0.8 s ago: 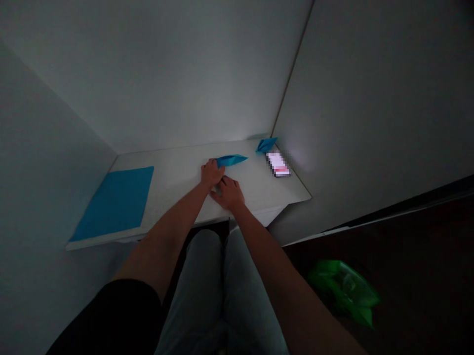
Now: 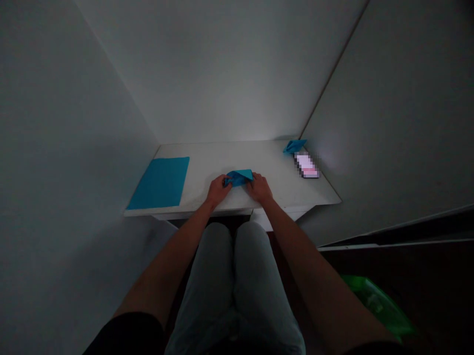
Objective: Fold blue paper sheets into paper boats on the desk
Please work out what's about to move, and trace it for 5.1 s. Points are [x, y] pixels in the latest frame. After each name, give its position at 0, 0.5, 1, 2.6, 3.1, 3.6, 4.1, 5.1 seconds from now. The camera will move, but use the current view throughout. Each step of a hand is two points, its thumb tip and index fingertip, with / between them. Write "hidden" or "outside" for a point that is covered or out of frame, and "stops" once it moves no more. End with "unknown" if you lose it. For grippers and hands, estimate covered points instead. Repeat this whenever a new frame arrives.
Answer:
left hand: [231, 184]/[231, 179] [227, 175]/[225, 177] [227, 182]/[224, 169] [235, 186]/[237, 187] [232, 177]/[230, 182] [228, 173]/[226, 180] [229, 172]/[227, 176] [209, 168]/[208, 171]
right hand: [246, 180]/[246, 177] [251, 179]/[249, 182] [254, 178]/[253, 181] [247, 175]/[249, 179] [269, 167]/[268, 176] unknown

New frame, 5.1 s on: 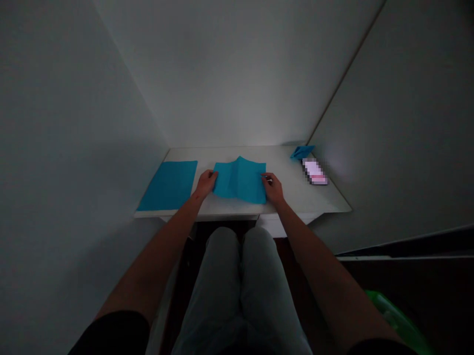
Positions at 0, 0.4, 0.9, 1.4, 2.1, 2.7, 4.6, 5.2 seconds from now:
blue origami paper: [240, 180] [235, 179] [233, 197] [232, 198] [232, 207] [181, 184] stops
blue origami paper: [302, 153] [302, 153] [302, 153] [302, 153] [302, 153] [302, 153] hidden [236, 192]
left hand: [216, 172]/[216, 175] [218, 171]/[217, 167] [231, 191]/[235, 189] [216, 182]/[204, 173] [220, 183]/[218, 183] [175, 162]/[165, 156] [246, 204]/[243, 186] [244, 199]/[237, 188]
right hand: [262, 178]/[260, 176] [260, 181]/[258, 179] [260, 180]/[260, 176] [243, 195]/[243, 188] [241, 193]/[243, 181] [243, 191]/[244, 179] unknown

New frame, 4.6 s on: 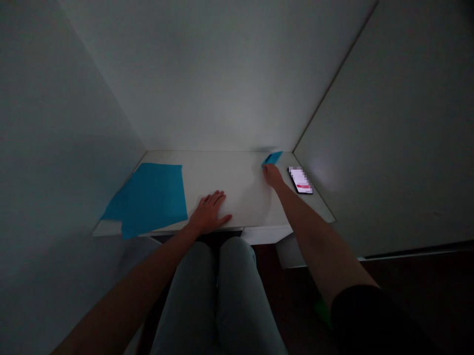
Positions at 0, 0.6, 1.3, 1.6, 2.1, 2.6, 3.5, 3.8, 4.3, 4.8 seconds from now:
blue origami paper: hidden [214, 207] [216, 204] [218, 204] [223, 204] [220, 204] [222, 202] [217, 197] [217, 195] [218, 191]
left hand: [228, 215]/[226, 195] [226, 211]/[219, 198] [216, 203]/[215, 196] [219, 208]/[219, 198] [223, 206]/[220, 200] [217, 198]/[219, 193] [221, 185]/[221, 189] [210, 181]/[211, 184] [214, 179]/[210, 179] [215, 187]/[215, 189]

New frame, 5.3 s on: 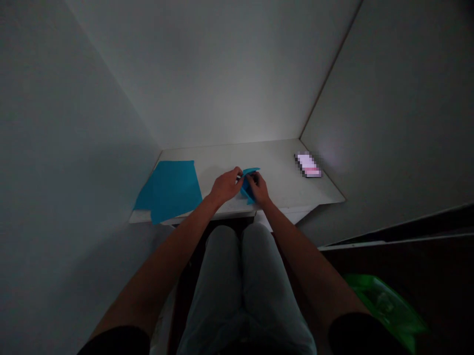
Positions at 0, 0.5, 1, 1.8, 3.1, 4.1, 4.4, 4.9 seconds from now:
blue origami paper: [249, 184] [242, 181] [228, 172] [214, 184] [197, 193] [185, 193] stops
left hand: [242, 179]/[242, 177] [232, 174]/[232, 174] [206, 164]/[204, 165] [203, 159]/[198, 148] [174, 208]/[182, 205] [194, 190]/[182, 181] [186, 181]/[179, 178] [187, 180]/[170, 171]
right hand: [247, 175]/[247, 177] [253, 174]/[252, 180] [257, 173]/[257, 181] [244, 177]/[246, 184] [251, 172]/[249, 182] [242, 175]/[245, 185] [242, 176]/[245, 186] [238, 178]/[245, 187]

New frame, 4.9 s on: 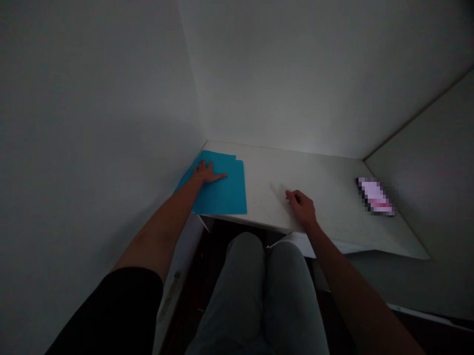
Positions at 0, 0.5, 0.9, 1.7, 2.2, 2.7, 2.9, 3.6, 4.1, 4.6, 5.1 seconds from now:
blue origami paper: [221, 186] [219, 187] [219, 184] [275, 188] [285, 198] [290, 196] [294, 195] [293, 205] [296, 193] [282, 206] [280, 204]
left hand: [226, 175]/[211, 161] [217, 181]/[201, 173] [216, 182]/[200, 175] [263, 172]/[261, 168] [270, 180]/[266, 188] [272, 182]/[267, 188] [276, 189]/[266, 179] [274, 192]/[269, 188] [277, 169]/[271, 172] [275, 201]/[269, 185] [273, 198]/[258, 184]
right hand: [286, 190]/[288, 200] [291, 190]/[289, 200] [293, 191]/[291, 200] [319, 192]/[303, 191] [310, 202]/[309, 206] [314, 198]/[312, 201] [319, 196]/[317, 199] [328, 198]/[324, 199] [326, 182]/[335, 172] [292, 207]/[292, 196] [290, 206]/[303, 191]

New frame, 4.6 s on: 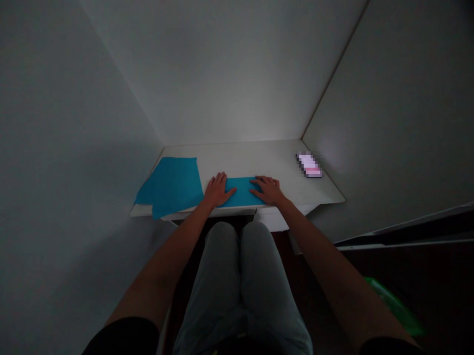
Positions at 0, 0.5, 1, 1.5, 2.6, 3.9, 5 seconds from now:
left hand: [236, 189]/[229, 176] [234, 186]/[218, 178] [229, 187]/[227, 176] [238, 206]/[238, 188] [229, 193]/[231, 184] [230, 213]/[234, 198] [224, 194]/[225, 186]
right hand: [250, 190]/[250, 181] [248, 189]/[258, 174] [253, 188]/[250, 182] [247, 205]/[243, 185] [254, 196]/[249, 184] [257, 211]/[251, 195] [259, 189]/[256, 182]

